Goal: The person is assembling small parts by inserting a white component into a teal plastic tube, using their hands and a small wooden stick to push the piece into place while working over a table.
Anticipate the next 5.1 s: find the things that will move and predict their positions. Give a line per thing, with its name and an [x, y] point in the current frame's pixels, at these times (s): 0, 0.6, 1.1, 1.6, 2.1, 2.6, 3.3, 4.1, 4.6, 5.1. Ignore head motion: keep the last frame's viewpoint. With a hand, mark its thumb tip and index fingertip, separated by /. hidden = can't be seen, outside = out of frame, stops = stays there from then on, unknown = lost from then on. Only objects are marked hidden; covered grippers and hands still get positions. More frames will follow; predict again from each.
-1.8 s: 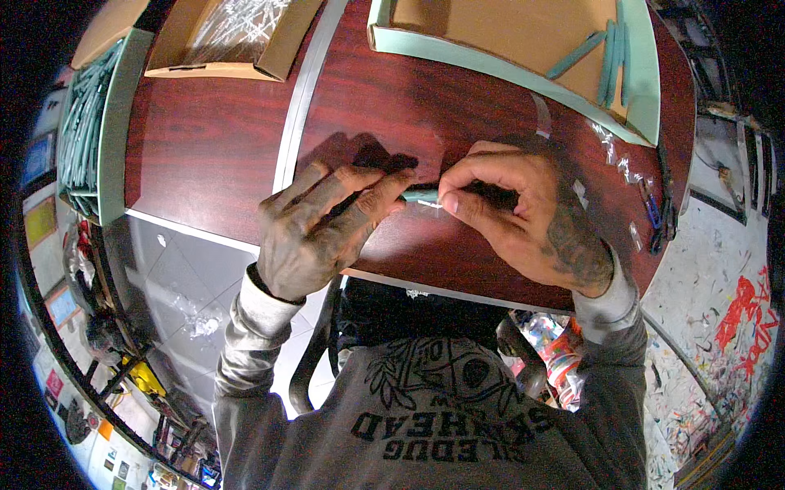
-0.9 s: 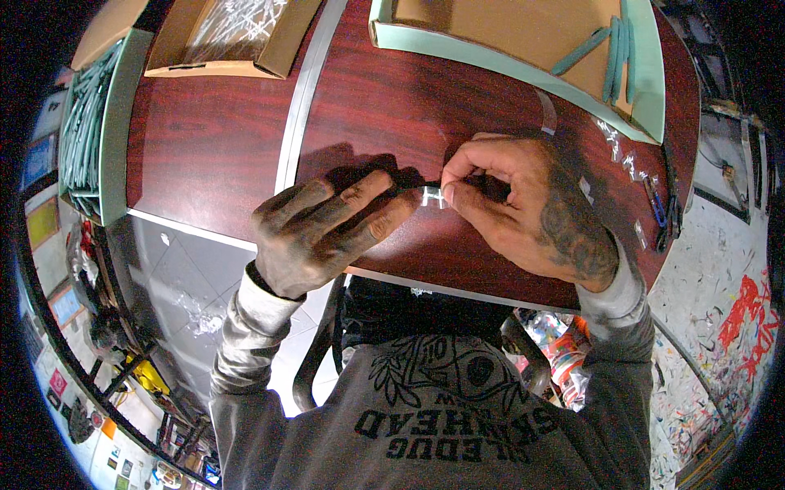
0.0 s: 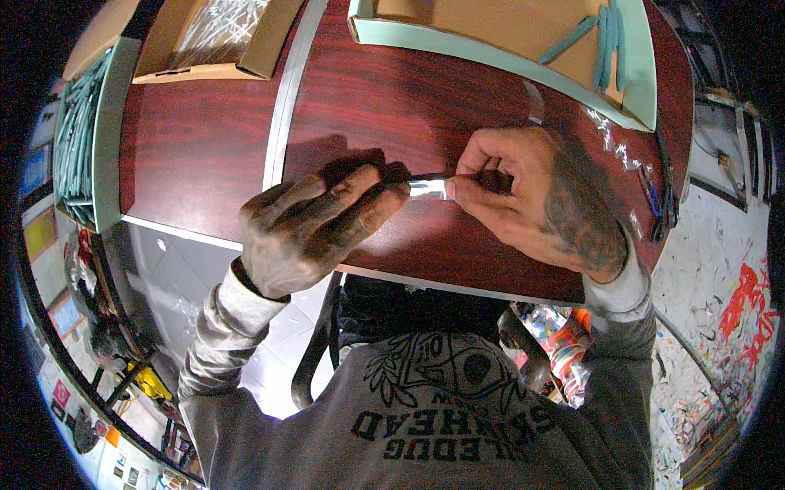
teal plastic pen: [424, 187] [424, 187] [424, 186] [421, 187] [424, 183] [432, 185] [437, 182] [443, 182] stops
clear transfer sticker with white print: [428, 189] [428, 188] [427, 189] [425, 188] [438, 187] [437, 186] [444, 183] [449, 183] stops
left hand: [354, 227]/[388, 190] [357, 221]/[395, 187] [356, 219]/[395, 187] [373, 213]/[394, 192] [413, 200]/[397, 180] [413, 188]/[391, 180] [403, 184]/[387, 176] [410, 187]/[387, 177] [416, 187]/[391, 174] [400, 185]/[381, 181]
right hand: [457, 183]/[475, 177] [459, 192]/[477, 182] [453, 181]/[478, 178] [450, 185]/[474, 179] [448, 197]/[471, 177] [453, 180]/[473, 173] [472, 184]/[486, 175] [490, 181]/[507, 173] [492, 177]/[509, 171] [495, 183]/[512, 171]

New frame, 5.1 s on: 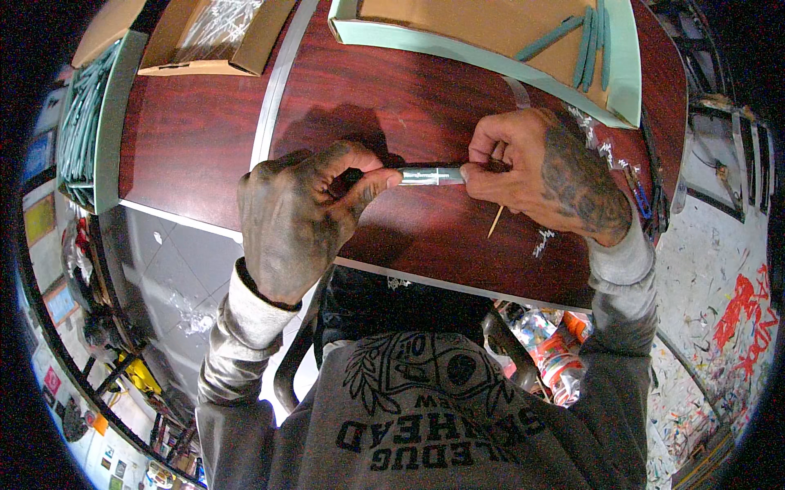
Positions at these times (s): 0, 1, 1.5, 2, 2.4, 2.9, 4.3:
teal plastic pen: [423, 176] [424, 167] [431, 167] [435, 168] [440, 168] [444, 167] [450, 166]
clear transfer sticker with white print: [428, 176] [432, 169] [436, 168] [441, 168] [446, 168] [450, 168] [427, 181]
left hand: [378, 177]/[360, 173] [357, 177]/[388, 165] [345, 184]/[382, 169] [362, 193]/[410, 176] [369, 190]/[427, 168] [368, 192]/[434, 171] [369, 195]/[426, 175]
right hand: [472, 178]/[491, 167] [471, 171]/[490, 162] [472, 166]/[490, 158] [471, 168]/[488, 161] [477, 165]/[494, 158] [479, 164]/[496, 160] [486, 156]/[504, 154]

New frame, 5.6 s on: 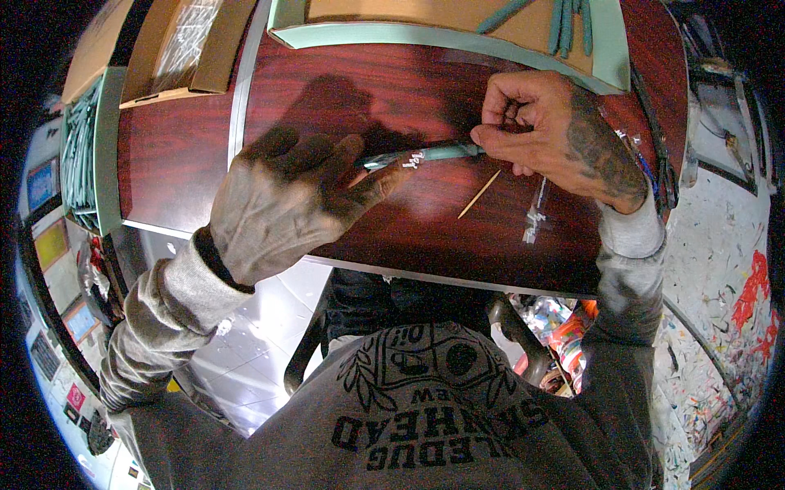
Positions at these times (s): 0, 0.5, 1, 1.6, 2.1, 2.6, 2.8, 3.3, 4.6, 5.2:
teal plastic pen: [423, 154] [423, 151] [424, 153] [427, 154] [421, 154] [428, 151] [428, 150] [430, 150] [428, 151] [406, 149]
clear transfer sticker with white print: [413, 160] [426, 153] [434, 153] [435, 154] [437, 151] [441, 150] [441, 147] [443, 149] [442, 149] [426, 145]
left hand: [342, 187]/[405, 163] [341, 183]/[415, 156] [338, 192]/[424, 159] [343, 197]/[422, 156] [348, 186]/[410, 156] [365, 182]/[410, 151] [364, 183]/[411, 154] [356, 188]/[412, 153] [350, 187]/[416, 151] [342, 185]/[402, 152]
right hand: [477, 136]/[499, 133] [488, 131]/[511, 129] [498, 134]/[520, 132] [456, 185]/[477, 141] [454, 170]/[470, 144] [509, 153]/[494, 127] [511, 149]/[500, 138] [525, 157]/[515, 142] [572, 147]/[562, 127] [452, 137]/[466, 127]

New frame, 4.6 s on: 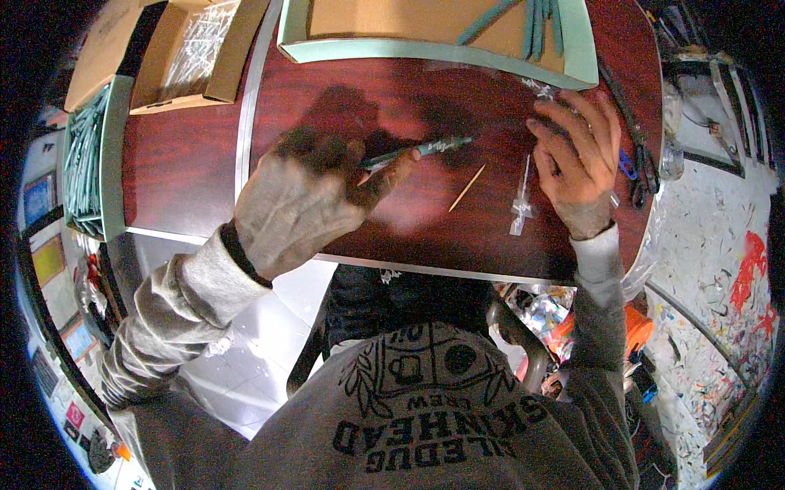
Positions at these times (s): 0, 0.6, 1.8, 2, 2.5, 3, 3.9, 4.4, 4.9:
teal plastic pen: [417, 151] [398, 151] [477, 267] [500, 361] [570, 409] [565, 410] [583, 340] [593, 338] [582, 416]
clear transfer sticker with white print: [429, 148] [416, 147] hidden hidden hidden hidden [623, 306] hidden hidden
left hand: [349, 186]/[406, 151] [342, 185]/[395, 153] [437, 339]/[444, 294] [460, 412]/[482, 358] [492, 423]/[500, 399] [495, 420]/[504, 381] [495, 391]/[485, 375] [530, 366]/[523, 336] [515, 425]/[519, 374]
right hand: [548, 140]/[537, 123] [438, 139]/[450, 130] [554, 225]/[486, 210] [615, 310]/[531, 298] [638, 454]/[635, 371] [598, 462]/[550, 446] [571, 438]/[528, 410] [658, 370]/[680, 303] [635, 464]/[669, 419]

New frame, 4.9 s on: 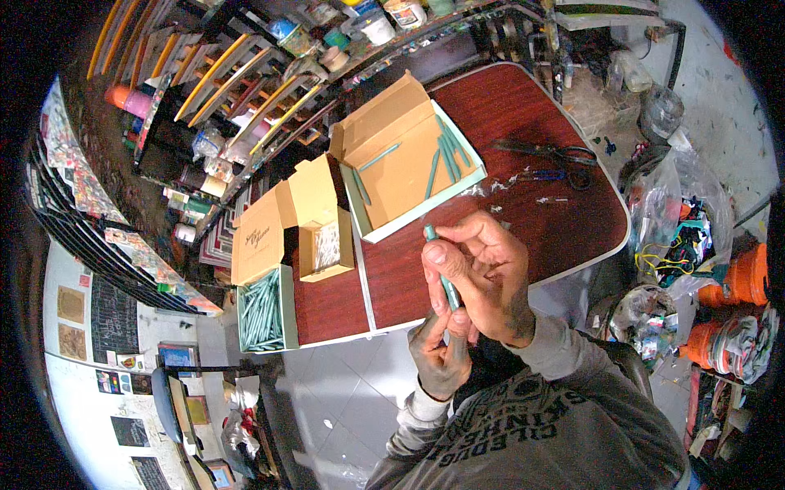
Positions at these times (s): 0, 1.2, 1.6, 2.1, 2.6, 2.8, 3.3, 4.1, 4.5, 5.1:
teal plastic pen: [444, 274] [431, 271] [436, 268] [447, 269] [453, 277] [449, 280] [464, 283] [459, 279] [462, 274] [439, 268]
clear transfer sticker with white print: hidden hidden hidden hidden hidden hidden hidden hidden [463, 261] [443, 251]
left hand: [456, 313]/[469, 302] [443, 317]/[464, 314] [445, 315]/[468, 318] [454, 314]/[474, 319] [452, 315]/[480, 323] [449, 320]/[477, 329] [462, 322]/[485, 321] [455, 319]/[480, 325] [461, 319]/[482, 324] [438, 319]/[463, 322]
right hand: [434, 259]/[436, 240] [431, 272]/[436, 246] [438, 269]/[438, 248] [447, 266]/[451, 240] [457, 266]/[461, 243] [457, 270]/[460, 240] [466, 274]/[471, 244] [472, 269]/[467, 251] [475, 251]/[477, 241] [451, 254]/[451, 235]

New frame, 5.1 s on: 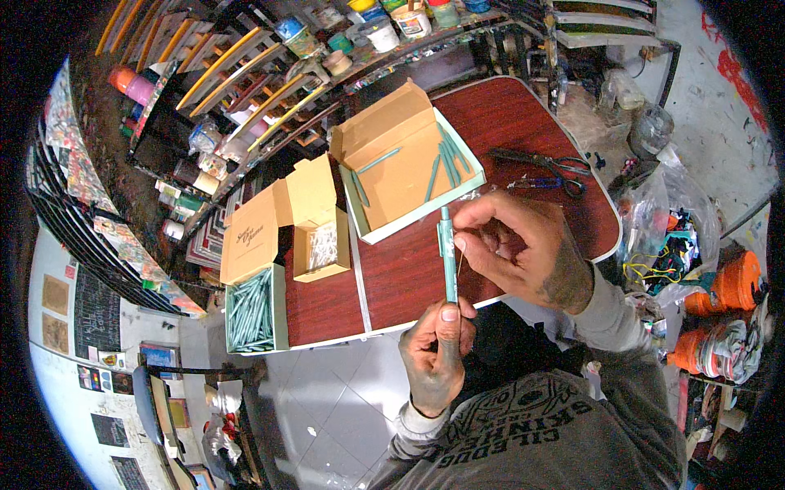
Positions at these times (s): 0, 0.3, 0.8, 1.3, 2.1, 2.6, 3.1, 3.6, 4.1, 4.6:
teal plastic pen: [449, 261] [446, 266] [428, 261] [393, 253] [395, 264] [352, 277] hidden hidden hidden hidden
left hand: [448, 309]/[470, 314] [447, 314]/[467, 317] [427, 307]/[454, 313] [389, 275]/[420, 274] [383, 273]/[400, 269] [329, 265]/[346, 253] [257, 330]/[253, 327] [254, 332]/[247, 329] [264, 333]/[254, 327] [279, 316]/[265, 310]
right hand: [464, 245]/[466, 226] [455, 246]/[461, 235] [446, 274]/[447, 260] [427, 337]/[427, 327] [431, 363]/[418, 358] [466, 402]/[471, 391] [677, 257]/[680, 254] [666, 244]/[672, 237] [684, 266]/[679, 262] [586, 301]/[599, 276]

